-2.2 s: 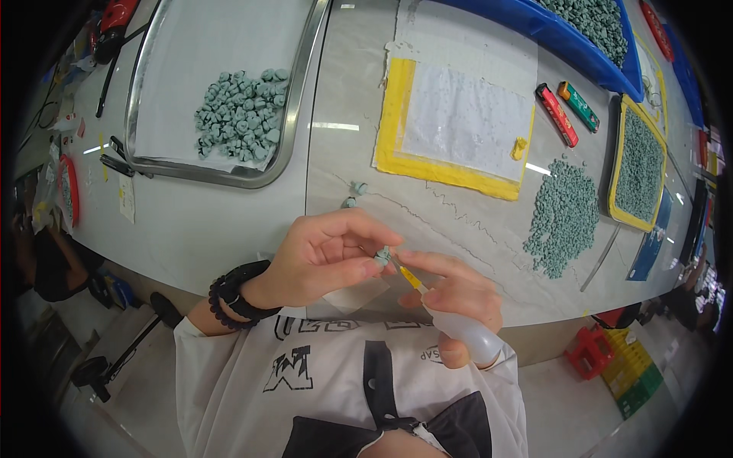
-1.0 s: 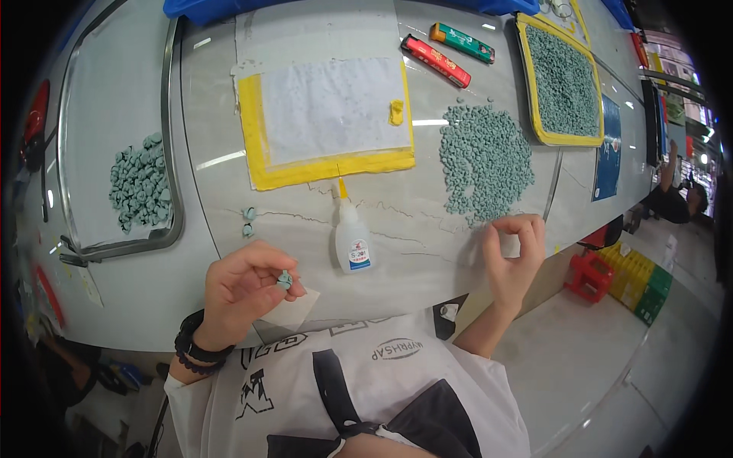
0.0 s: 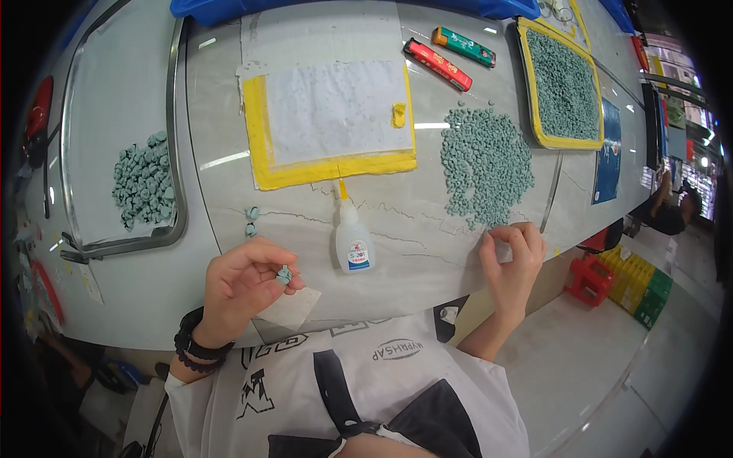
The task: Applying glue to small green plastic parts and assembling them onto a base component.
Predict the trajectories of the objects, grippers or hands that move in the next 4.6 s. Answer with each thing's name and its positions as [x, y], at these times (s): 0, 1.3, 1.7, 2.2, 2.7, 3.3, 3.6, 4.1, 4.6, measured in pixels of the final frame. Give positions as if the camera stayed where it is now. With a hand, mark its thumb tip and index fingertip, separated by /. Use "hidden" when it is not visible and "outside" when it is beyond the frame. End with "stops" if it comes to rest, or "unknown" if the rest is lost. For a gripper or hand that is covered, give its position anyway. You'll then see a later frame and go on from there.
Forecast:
green plastic base component: [284, 275] [306, 308] [305, 304] [304, 290] [305, 291] [299, 282] stops
tiny green plastic part: [487, 230] [319, 273] [317, 269] hidden hidden hidden hidden hidden hidden
left hand: [273, 285]/[290, 260] [296, 320]/[322, 264] [294, 315]/[318, 260] [298, 305]/[308, 271] [295, 303]/[306, 283] [292, 290]/[300, 271] stops
right hand: [492, 238]/[498, 235] [334, 271]/[330, 274] [334, 269]/[328, 270] [331, 296]/[323, 293] [332, 297]/[320, 294] [325, 284]/[312, 283] [322, 283]/[308, 278] [319, 283]/[313, 274] [315, 287]/[310, 276]

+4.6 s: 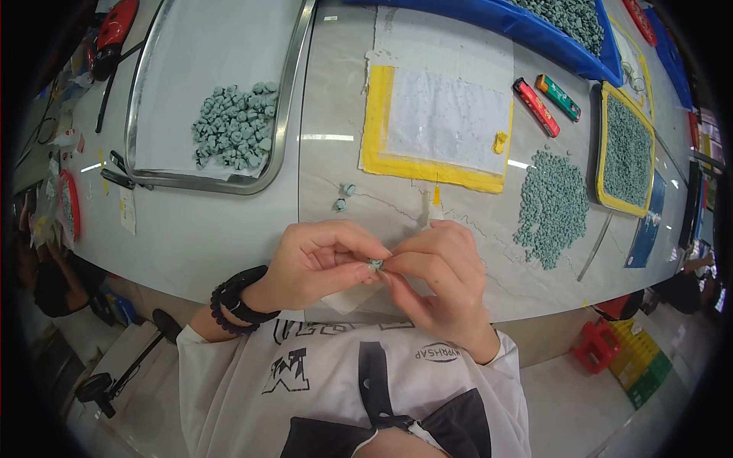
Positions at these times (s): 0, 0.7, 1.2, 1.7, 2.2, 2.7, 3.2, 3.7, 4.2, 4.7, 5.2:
green plastic base component: [376, 264] [357, 268] [360, 268] [356, 264] [353, 257] [350, 254] [364, 243] [352, 252] [347, 239] hidden hidden
left hand: [362, 274]/[380, 255] [345, 272]/[354, 260] [349, 273]/[356, 261] [345, 271]/[349, 256] [341, 264]/[351, 251] [337, 259]/[346, 246] [348, 256]/[358, 233] [345, 260]/[346, 243] [338, 253]/[343, 225] [344, 213]/[346, 188] [343, 204]/[347, 186]
right hand: [391, 275]/[397, 263] [585, 457]/outside [600, 449]/outside [584, 446]/outside [587, 437]/outside [571, 406]/[470, 449] [465, 276]/[483, 218] [468, 273]/[473, 227] [466, 273]/[474, 227] outside outside

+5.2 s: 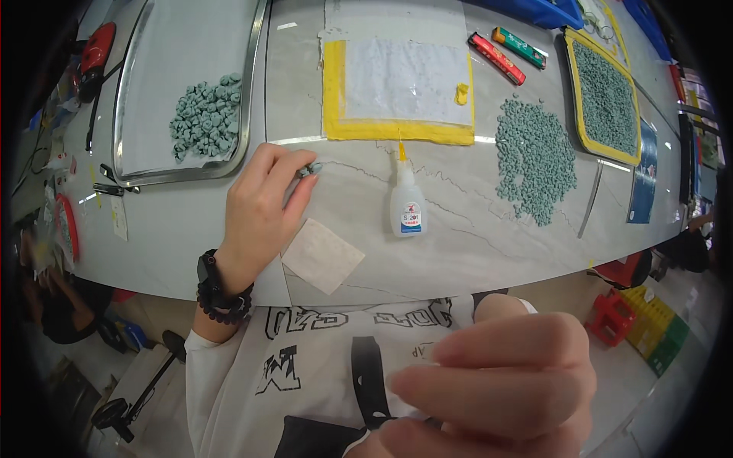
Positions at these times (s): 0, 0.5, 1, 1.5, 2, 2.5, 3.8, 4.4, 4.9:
glue bottle with yellow nozzle: [407, 204] [400, 207] [440, 261] [396, 248] [419, 240] [430, 241] stops
green plastic base component: [315, 167] [312, 175] [352, 220] [352, 225] [342, 212] [344, 210] hidden [344, 214] [345, 215]
left hand: [309, 181]/[309, 161] [303, 183]/[306, 163] [342, 246]/[346, 216] [336, 244]/[351, 212] [336, 235]/[348, 202] [335, 229]/[344, 197] unknown
right hand: [385, 440]/[390, 442] [401, 243]/[398, 188] [369, 270]/[422, 230] [363, 234]/[369, 218] [370, 287]/[404, 218] [464, 297]/[399, 221] [430, 277]/[389, 227] stops

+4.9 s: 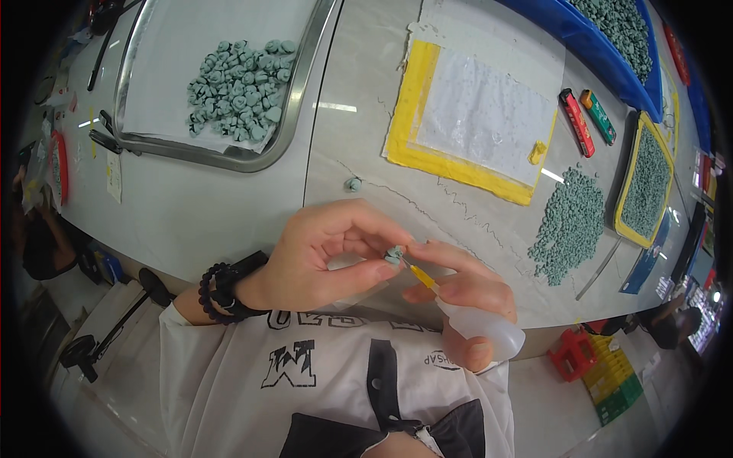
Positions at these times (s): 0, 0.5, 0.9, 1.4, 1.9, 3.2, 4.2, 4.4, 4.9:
glue bottle with yellow nozzle: [481, 326] [485, 328] [479, 327] [482, 329] [482, 328] [450, 231] stops
green plastic base component: [394, 255] hidden hidden hidden [392, 254] [378, 250] [397, 265] [395, 266] [394, 274]
tiny green plastic part: hidden hidden hidden hidden hidden [534, 261] [400, 268] [399, 270] hidden
right hand: [477, 363]/[443, 290] [483, 365]/[449, 292] [475, 365]/[446, 291] [483, 356]/[450, 293] [485, 356]/[445, 286] [535, 272]/[542, 271] [414, 282]/[414, 271] [414, 284]/[416, 271] [410, 287]/[415, 275]

